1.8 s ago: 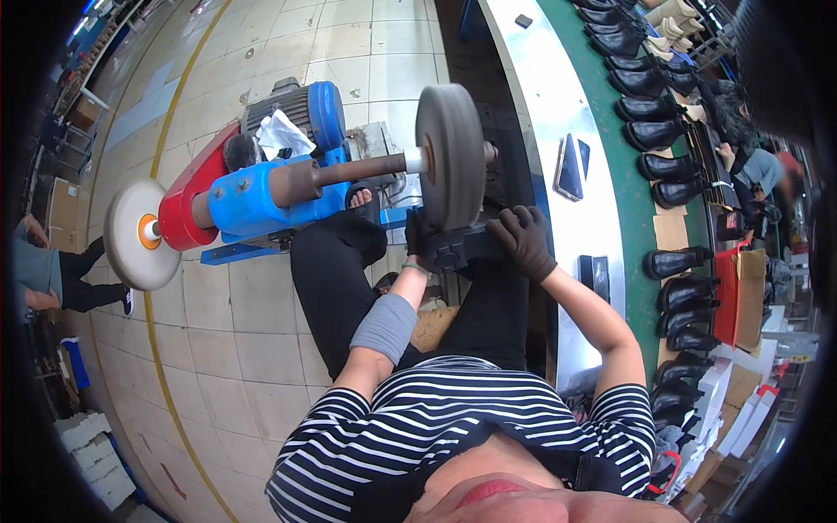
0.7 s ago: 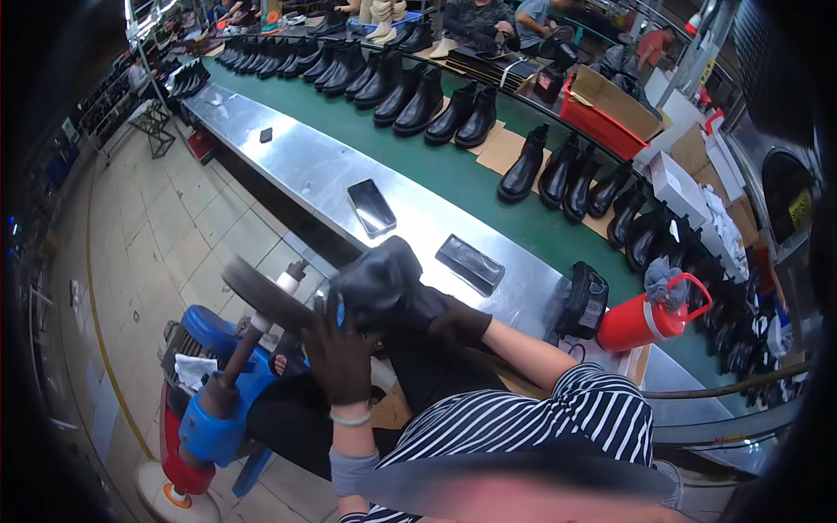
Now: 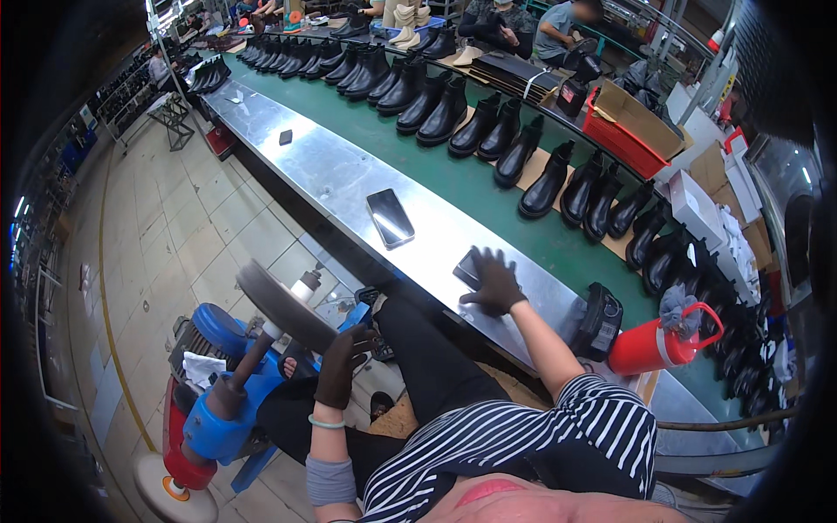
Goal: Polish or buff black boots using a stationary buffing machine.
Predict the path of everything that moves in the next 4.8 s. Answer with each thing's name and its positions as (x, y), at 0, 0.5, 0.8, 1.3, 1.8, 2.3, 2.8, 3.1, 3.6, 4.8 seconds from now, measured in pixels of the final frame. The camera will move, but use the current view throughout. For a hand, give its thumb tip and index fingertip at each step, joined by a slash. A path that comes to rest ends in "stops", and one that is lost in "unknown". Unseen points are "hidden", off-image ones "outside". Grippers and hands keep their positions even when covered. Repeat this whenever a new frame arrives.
black polishing wax block: (471, 268) (496, 219) (382, 311) (362, 344) (363, 340) (359, 344) (355, 347) (353, 349) (360, 335) (512, 294)
left hand: (351, 338)/(362, 327) (383, 340)/(392, 335) (390, 348)/(393, 332) (379, 344)/(367, 341) (377, 343)/(367, 334) (371, 347)/(361, 338) (367, 350)/(359, 341) (366, 351)/(356, 342) (375, 345)/(362, 331) (380, 352)/(380, 347)
right hand: (467, 287)/(483, 242) (489, 238)/(504, 214) (388, 331)/(389, 298) (357, 362)/(356, 340) (359, 354)/(364, 333) (356, 357)/(360, 333) (353, 361)/(357, 335) (353, 360)/(355, 339) (354, 351)/(361, 324) (500, 150)/(493, 151)

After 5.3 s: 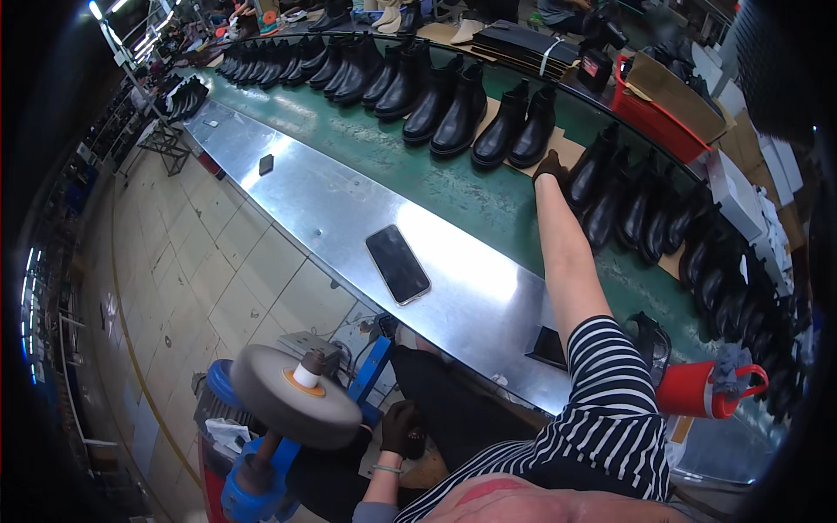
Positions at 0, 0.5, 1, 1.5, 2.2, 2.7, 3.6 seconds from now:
black ankle boot: (534, 128) (536, 122) (517, 225) (379, 428) (375, 419) (373, 427) (397, 427)
left hand: (410, 408)/(412, 403) (411, 409)/(415, 406) (407, 405)/(414, 402) (347, 404)/(339, 392) (342, 404)/(357, 387) (326, 413)/(345, 388) (370, 407)/(373, 397)
right hand: (550, 148)/(561, 163) (528, 129)/(524, 133) (566, 210)/(549, 198) (339, 377)/(335, 369) (340, 361)/(328, 376) (353, 353)/(335, 375) (414, 441)/(385, 424)

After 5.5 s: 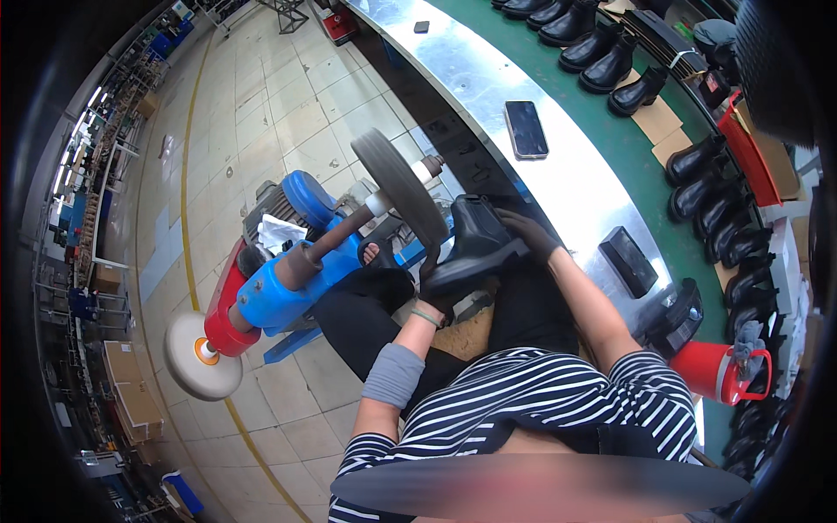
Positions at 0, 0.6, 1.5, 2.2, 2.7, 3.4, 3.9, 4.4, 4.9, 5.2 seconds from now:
black ankle boot: (473, 248) (463, 256) (462, 266) (475, 274) (488, 263) (470, 253) (445, 252) (477, 243) (482, 253) (499, 261)
left hand: (448, 249)/(478, 247) (482, 268)/(477, 243) (430, 246)/(439, 240) (460, 289)/(448, 271) (465, 261)/(469, 252) (436, 232)/(447, 224) (396, 242)/(411, 231) (416, 224)/(431, 213) (424, 227)/(439, 220) (426, 237)/(446, 227)
right hand: (506, 220)/(497, 206) (483, 219)/(470, 216) (471, 196)/(453, 209) (456, 197)/(436, 218) (487, 231)/(492, 199) (489, 278)/(470, 253) (482, 246)/(475, 211) (507, 241)/(510, 211) (513, 255)/(523, 227) (521, 263)/(532, 236)

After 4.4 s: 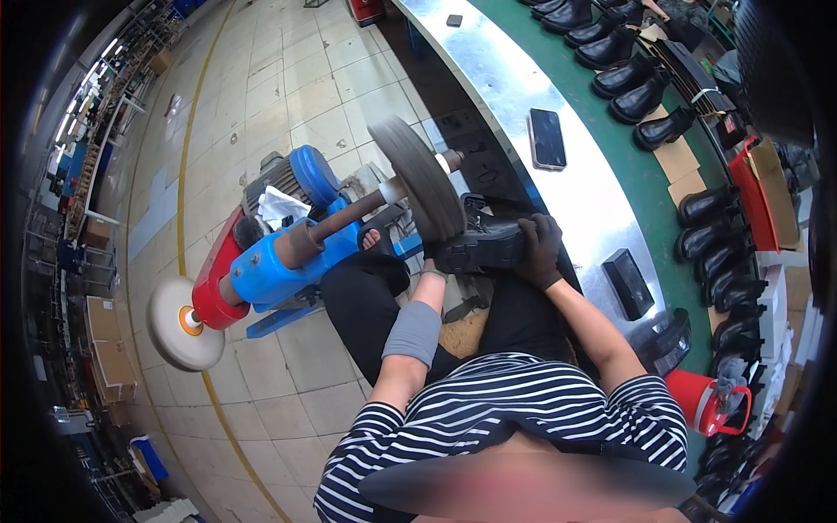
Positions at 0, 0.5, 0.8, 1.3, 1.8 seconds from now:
black ankle boot: (481, 246) (486, 256) (501, 267) (459, 261) (502, 242)
left hand: (420, 218)/(437, 209) (429, 223)/(444, 217) (430, 232)/(451, 225) (407, 239)/(430, 228) (425, 214)/(450, 199)
right hand: (514, 248)/(522, 220) (517, 263)/(534, 237) (525, 272)/(541, 247) (493, 268)/(505, 231) (519, 291)/(549, 252)

